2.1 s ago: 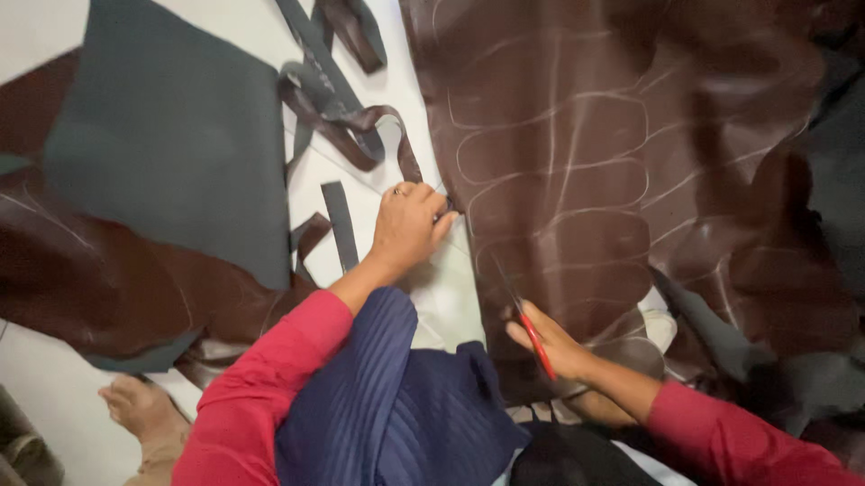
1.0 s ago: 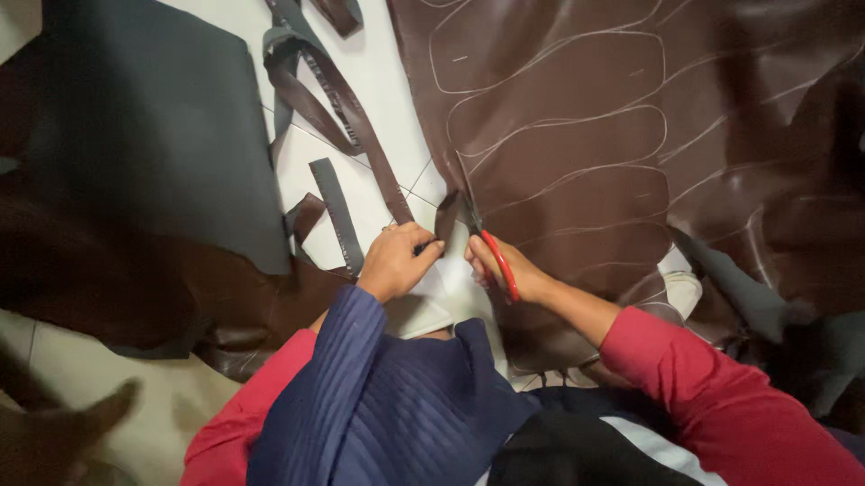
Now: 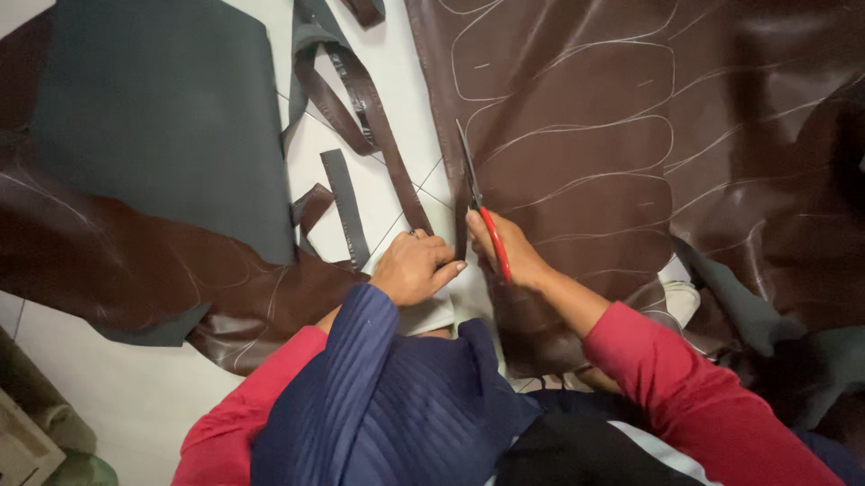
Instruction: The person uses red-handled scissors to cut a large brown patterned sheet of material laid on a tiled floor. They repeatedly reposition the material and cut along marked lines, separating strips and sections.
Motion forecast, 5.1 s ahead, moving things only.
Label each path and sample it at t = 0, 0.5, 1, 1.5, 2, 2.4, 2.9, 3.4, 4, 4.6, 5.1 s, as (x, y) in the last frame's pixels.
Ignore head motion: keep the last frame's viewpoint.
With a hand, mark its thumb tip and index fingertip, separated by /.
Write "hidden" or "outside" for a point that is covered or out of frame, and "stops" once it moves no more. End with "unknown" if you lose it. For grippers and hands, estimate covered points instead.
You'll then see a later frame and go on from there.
red-handled scissors: (481, 209) (476, 197) (467, 168) (461, 140) (447, 119) (440, 105) (431, 97) (503, 221) (615, 248) outside outside
large brown leather sheet with traced outlines: (570, 155) (570, 155) (570, 155) (570, 155) (570, 155) (570, 155) (570, 155) (570, 155) (551, 115) (505, 95) outside
long narrow leather strip: (372, 115) (376, 112) (377, 113) (375, 102) (377, 102) (378, 102) (374, 100) (334, 80) (360, 127) stops
left hand: (461, 265)/(448, 266) (458, 269)/(444, 269) (457, 272)/(446, 270) (455, 276)/(444, 270) (453, 282)/(442, 276) (451, 289)/(439, 282) (447, 289)/(436, 283) (283, 100)/(282, 99) (494, 223)/(454, 185) (452, 258)/(454, 273) (151, 172)/(98, 125)
right hand: (472, 215)/(476, 240) (466, 200)/(471, 228) (457, 170)/(459, 204) (450, 145)/(457, 181) (436, 121)/(447, 164) (425, 108)/(436, 143) (414, 100)/(434, 146) (494, 230)/(514, 208) (614, 261)/(625, 235) outside outside

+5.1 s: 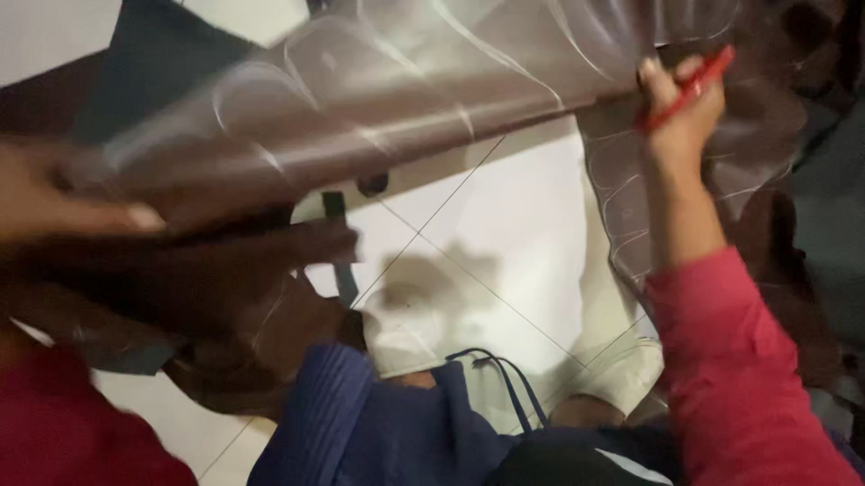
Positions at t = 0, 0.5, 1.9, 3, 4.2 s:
red-handled scissors: (687, 89) (637, 151) (760, 105) (500, 267) (484, 245)
large brown leather sheet with traced outlines: (432, 74) (363, 83) (313, 99) (304, 157) (322, 153)
left hand: (174, 206)/(128, 160) (308, 99)/(251, 33) unknown
right hand: (649, 43)/(685, 55) (587, 116)/(608, 134) (707, 58)/(737, 90) (489, 264)/(476, 286) (480, 245)/(480, 282)

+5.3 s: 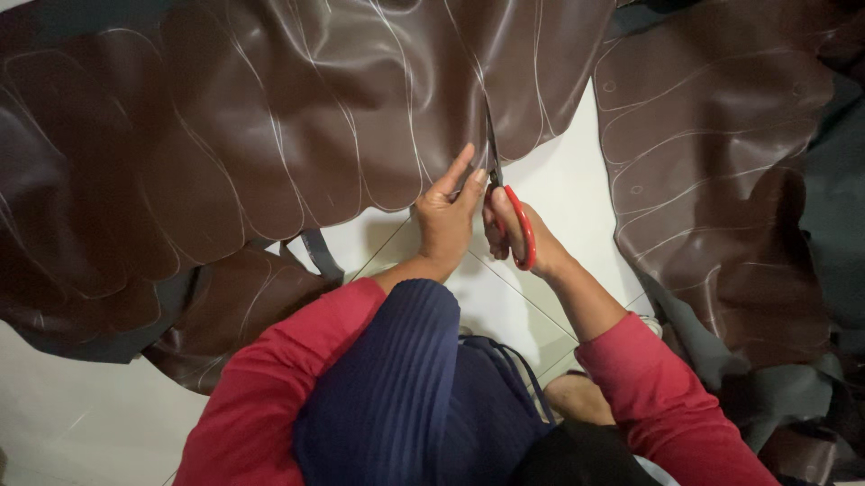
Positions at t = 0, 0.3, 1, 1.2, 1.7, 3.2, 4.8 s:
red-handled scissors: (501, 189) (503, 194) (505, 194) (510, 196) (511, 184) (520, 143) outside
large brown leather sheet with traced outlines: (351, 115) (349, 117) (353, 118) (353, 120) (351, 119) (349, 122) (375, 99)
left hand: (481, 177)/(469, 148) (479, 179)/(464, 147) (480, 180)/(465, 149) (479, 180)/(464, 148) (478, 182)/(464, 149) (480, 199)/(459, 157) (151, 150)/(72, 132)
right hand: (501, 188)/(492, 224) (505, 189)/(492, 229) (504, 191)/(497, 231) (509, 192)/(504, 234) (509, 183)/(508, 227) (509, 144)/(531, 186) outside

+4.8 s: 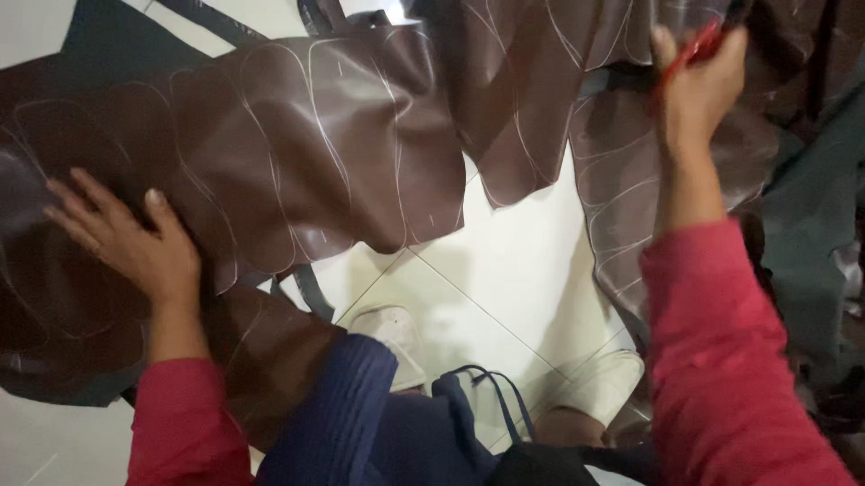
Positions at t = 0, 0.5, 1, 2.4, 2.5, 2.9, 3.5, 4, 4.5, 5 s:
red-handled scissors: (700, 47) (768, 73) (832, 98) (491, 109) (492, 101) (519, 244) (531, 251) (526, 241) (534, 214) (518, 167)
large brown leather sheet with traced outlines: (372, 142) (383, 135) (416, 127) (440, 55) (445, 54) (430, 103) (447, 130) (446, 133) (453, 115) (453, 105)
left hand: (150, 187)/(72, 171) (161, 215)/(89, 204) (227, 231)/(176, 193) (309, 143)/(311, 122) (330, 145)/(327, 123) (382, 222)/(387, 205) (461, 268)/(477, 229) (442, 233)/(446, 219) (397, 216)/(402, 212) (424, 227)/(428, 222)
right hand: (654, 27)/(709, 23) (763, 32)/(774, 10) (768, 122)/(809, 84) (496, 112)/(507, 93) (485, 108)/(502, 78) (527, 240)/(526, 214) (515, 258)/(513, 269) (529, 244)/(509, 275) (534, 217)/(525, 253) (522, 163)/(504, 211)

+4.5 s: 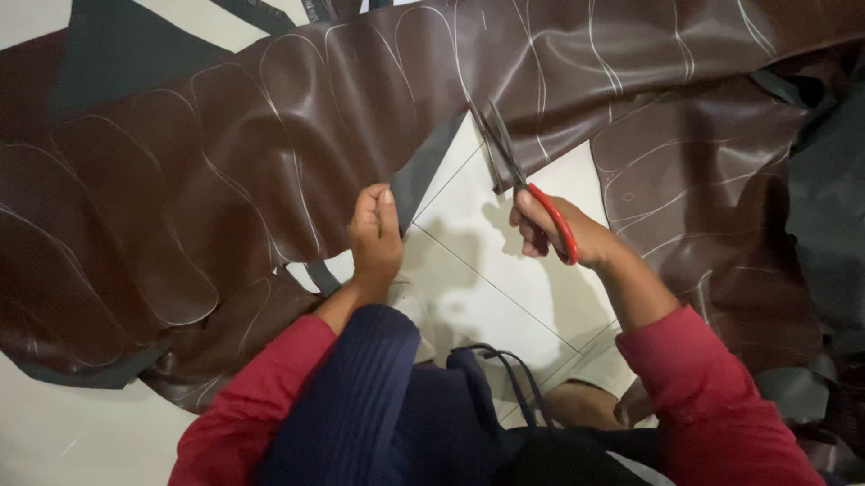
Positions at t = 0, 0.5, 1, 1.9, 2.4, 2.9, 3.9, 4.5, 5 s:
red-handled scissors: (524, 186) (507, 139) (500, 127) (498, 126) (500, 128) (497, 128) (498, 103) (507, 72) (506, 79)
large brown leather sheet with traced outlines: (439, 88) (438, 80) (435, 79) (433, 80) (433, 81) (434, 79) (445, 74) (653, 26) (653, 26)
left hand: (387, 193)/(393, 189) (414, 203)/(419, 197) (417, 205)/(420, 199) (414, 208)/(417, 203) (410, 207)/(414, 204) (411, 211)/(415, 207) (416, 217)/(423, 211) (415, 222)/(424, 220) (374, 216)/(387, 212)
right hand: (523, 190)/(517, 226) (509, 134)/(495, 185) (501, 122)/(498, 171) (498, 120)/(497, 169) (495, 125)/(501, 176) (493, 126)/(498, 178) (496, 101)/(493, 152) (502, 66)/(509, 122) (495, 75)/(506, 131)

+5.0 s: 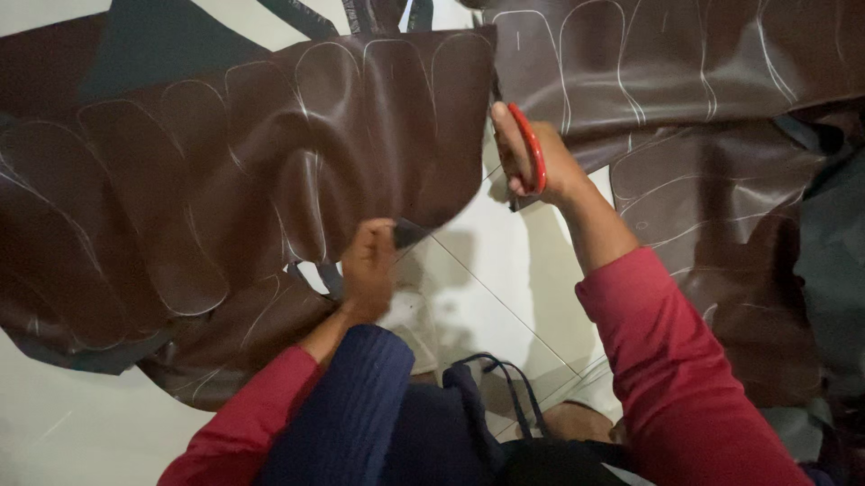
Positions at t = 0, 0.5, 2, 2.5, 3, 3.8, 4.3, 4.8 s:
red-handled scissors: (508, 111) (512, 198) (809, 200) (827, 216) (851, 236) (558, 343) stops
large brown leather sheet with traced outlines: (649, 68) (649, 68) (647, 224) (651, 225) (677, 196) (642, 247) stops
long narrow leather strip: (308, 20) (308, 20) (308, 20) (308, 20) (308, 20) (411, 196) stops
shorter brown leather panel with grey backing: (264, 182) (136, 196) (211, 199) stops
left hand: (375, 230)/(388, 226) (30, 318)/(4, 326) (507, 225)/(501, 216) (633, 153)/(598, 151) (621, 177)/(593, 153) (539, 293)/(526, 290) (542, 299)/(524, 292) (538, 306)/(523, 301)
right hand: (497, 107)/(506, 159) (489, 215)/(529, 196) (769, 194)/(797, 205) unknown

